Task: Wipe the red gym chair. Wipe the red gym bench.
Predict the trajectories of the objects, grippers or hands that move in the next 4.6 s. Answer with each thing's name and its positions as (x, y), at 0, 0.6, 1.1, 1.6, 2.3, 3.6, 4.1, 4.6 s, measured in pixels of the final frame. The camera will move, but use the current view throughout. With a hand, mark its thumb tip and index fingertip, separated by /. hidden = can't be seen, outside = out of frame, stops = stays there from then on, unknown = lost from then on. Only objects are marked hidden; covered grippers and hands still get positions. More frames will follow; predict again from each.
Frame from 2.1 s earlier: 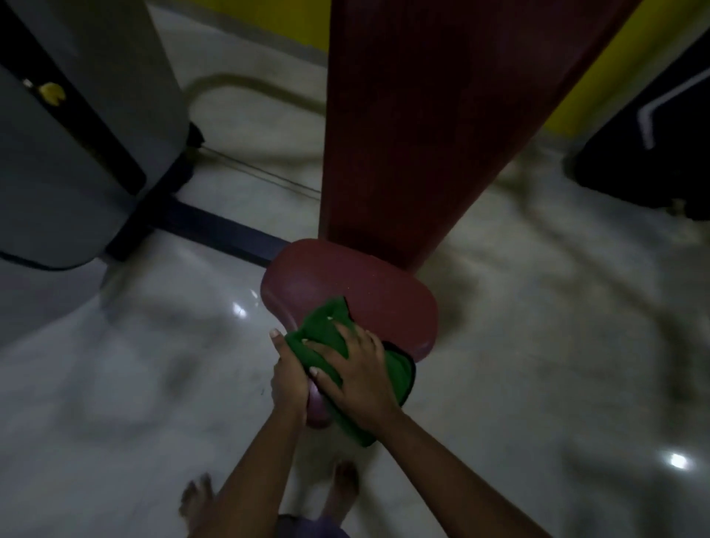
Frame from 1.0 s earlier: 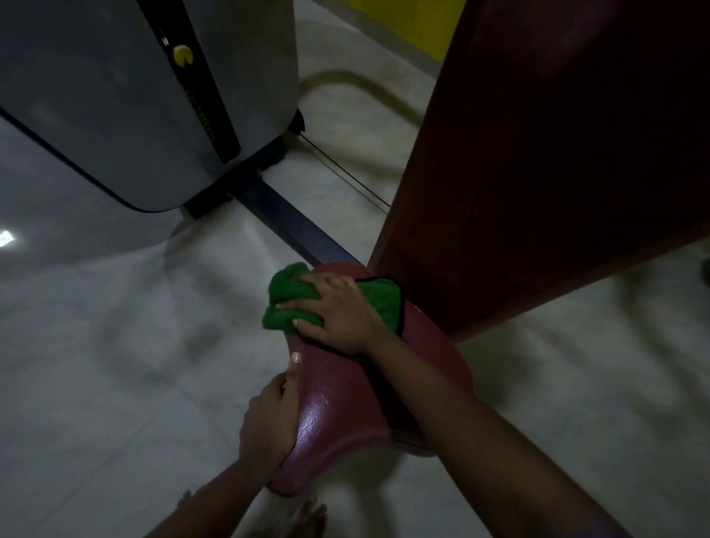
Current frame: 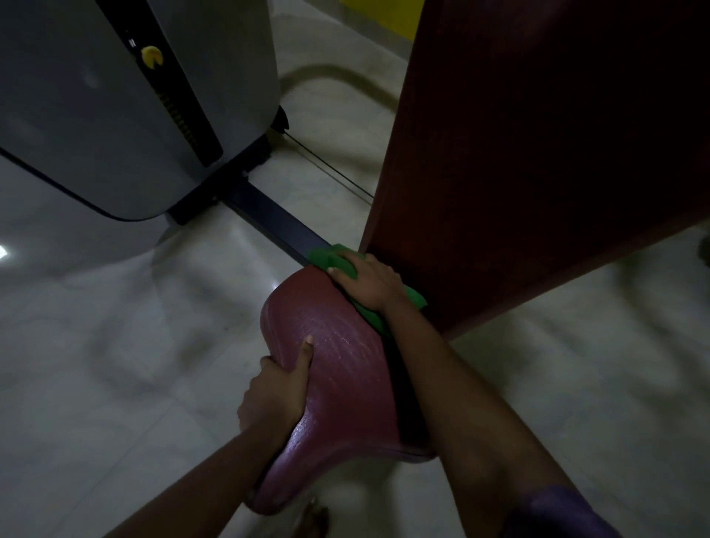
green cleaning cloth: (364, 286) (450, 396) (379, 450) (366, 455) (298, 355) (417, 333) (302, 392) outside
left hand: (308, 335)/(279, 363) (310, 337)/(278, 361) (305, 341)/(280, 362) (302, 347)/(284, 362) (232, 367)/(279, 376) (261, 365)/(280, 399) (181, 365)/(198, 356) outside
right hand: (335, 269)/(343, 249) (456, 354)/(465, 348) (390, 411)/(436, 442) (370, 422)/(414, 434) (254, 381)/(268, 358) (395, 323)/(405, 296) (287, 364)/(300, 314) outside

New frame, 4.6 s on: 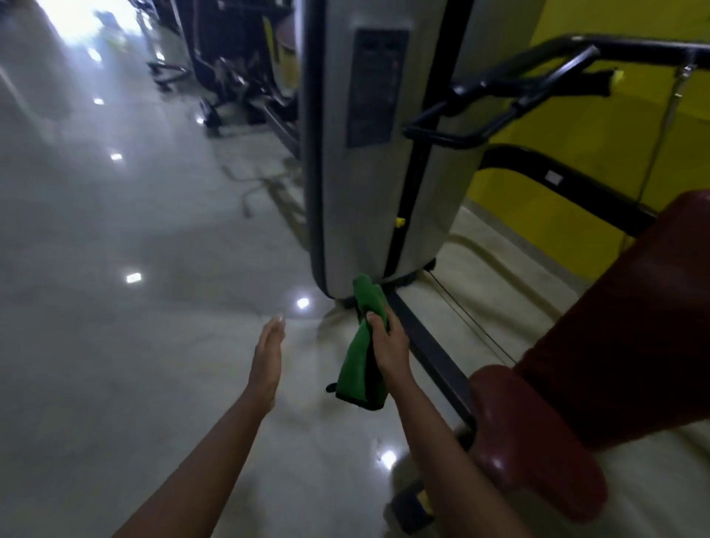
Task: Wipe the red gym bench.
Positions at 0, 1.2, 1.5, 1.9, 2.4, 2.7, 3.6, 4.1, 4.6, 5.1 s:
green cleaning cloth: (365, 346) (98, 95) (107, 55) (144, 42) (166, 27) (186, 16) (264, 18) (283, 26) (294, 16) (300, 13)
left hand: (271, 318)/(272, 313) (23, 58)/(34, 65) (50, 25)/(60, 33) (104, 14)/(111, 20) outside/(143, 3) outside outside/(271, 6) (289, 13)/(297, 27) stops
right hand: (360, 313)/(364, 301) (91, 63)/(94, 65) (103, 30)/(107, 35) (144, 20)/(148, 25) (166, 8)/(171, 12) (188, 1)/(194, 4) (267, 4)/(275, 8) (283, 24)/(289, 19) (292, 15)/(298, 11) (299, 9)/(307, 7)

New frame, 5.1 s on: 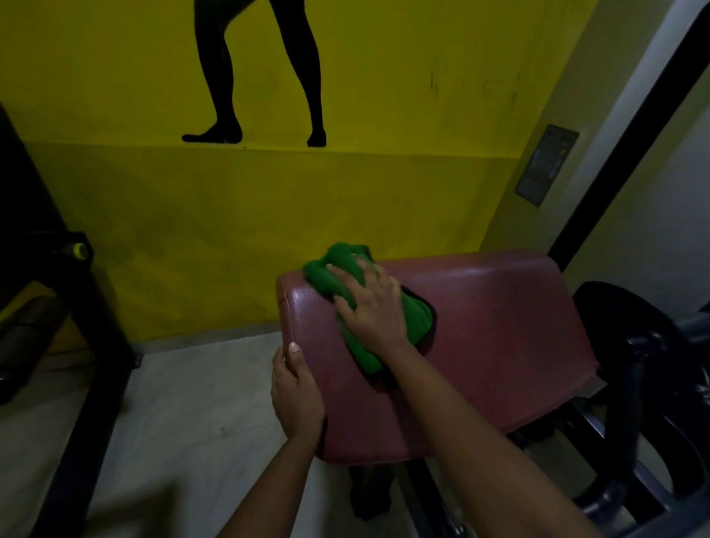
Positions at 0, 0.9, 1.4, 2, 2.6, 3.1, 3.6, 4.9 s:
green cleaning cloth: (368, 304) (474, 351) (464, 306) (529, 371) (472, 312) (548, 350) (565, 314) (580, 328)
left hand: (288, 347)/(287, 342) (394, 390)/(373, 349) (394, 392)/(375, 348) (458, 380)/(430, 348) (452, 372)/(432, 335) (469, 373)/(438, 338) (511, 350)/(497, 312) (510, 350)/(497, 313)
right hand: (338, 295)/(335, 264) (448, 339)/(445, 308) (439, 296)/(433, 266) (509, 368)/(498, 331) (452, 311)/(437, 284) (513, 337)/(521, 308) (535, 298)/(537, 271) (567, 306)/(572, 285)

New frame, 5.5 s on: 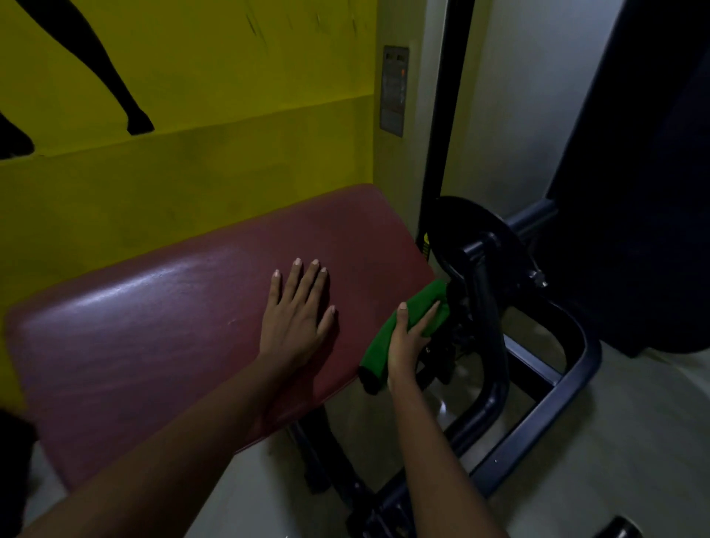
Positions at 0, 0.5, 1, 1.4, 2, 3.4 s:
green cleaning cloth: (404, 332) (293, 440) (278, 429) outside (310, 496) (80, 503)
left hand: (326, 313)/(313, 280) (227, 412)/(230, 364) (202, 419)/(215, 374) (177, 526)/(195, 481) (234, 527)/(266, 460) (36, 425)/(54, 426)
right hand: (401, 306)/(434, 303) (300, 386)/(345, 365) (272, 398)/(320, 384) outside/(230, 471) (271, 389)/(239, 367) (164, 353)/(157, 308)

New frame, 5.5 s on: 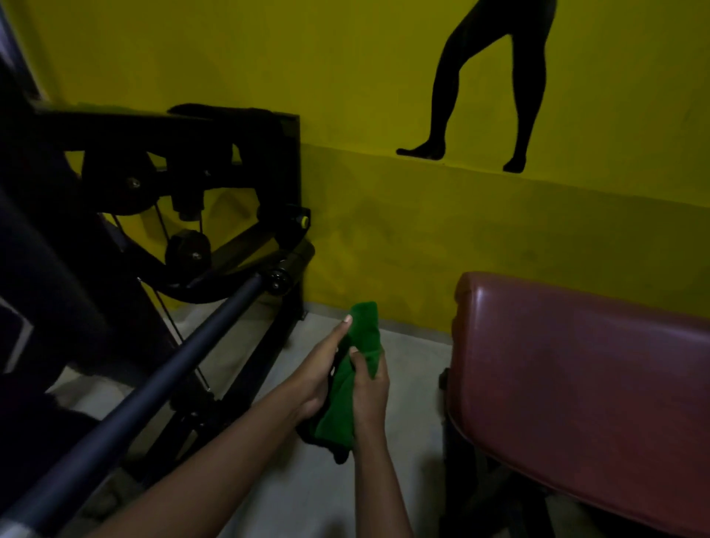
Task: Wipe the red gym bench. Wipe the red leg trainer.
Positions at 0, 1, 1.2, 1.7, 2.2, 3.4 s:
green cleaning cloth: (348, 383) (420, 235) (442, 229) (517, 240) (572, 267) (620, 295)
left hand: (355, 323)/(377, 335) (401, 195)/(398, 199) (426, 190)/(426, 194) (517, 208)/(522, 214) (601, 235)/(611, 246) (677, 313)/outside
right hand: (349, 353)/(355, 343) (436, 215)/(440, 221) (458, 211)/(462, 216) (541, 227)/(539, 233) (598, 264)/(599, 270) (667, 293)/(667, 307)

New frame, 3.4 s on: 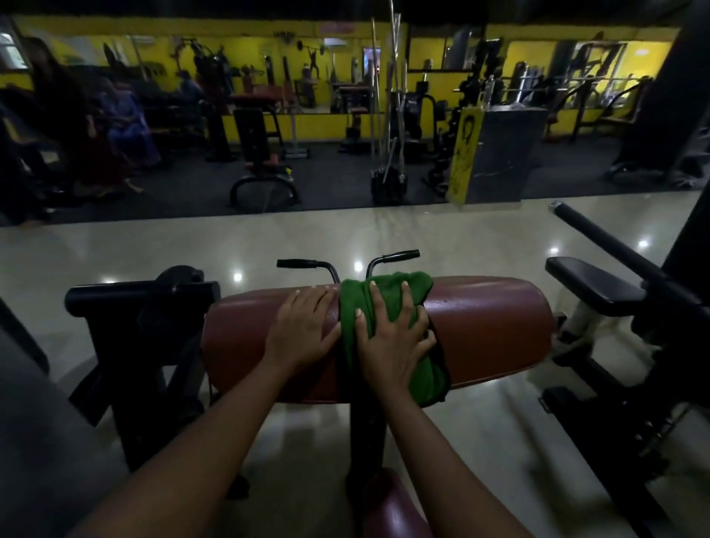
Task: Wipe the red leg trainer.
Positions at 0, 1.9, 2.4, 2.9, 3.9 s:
green cleaning cloth: (393, 333) (530, 342) (473, 375) (416, 409) (388, 326)
left hand: (341, 323)/(329, 296) (454, 318)/(433, 287) (448, 322)/(430, 288) (418, 353)/(409, 315) (360, 404)/(358, 394)
right hand: (360, 312)/(375, 288) (529, 314)/(565, 310) unknown

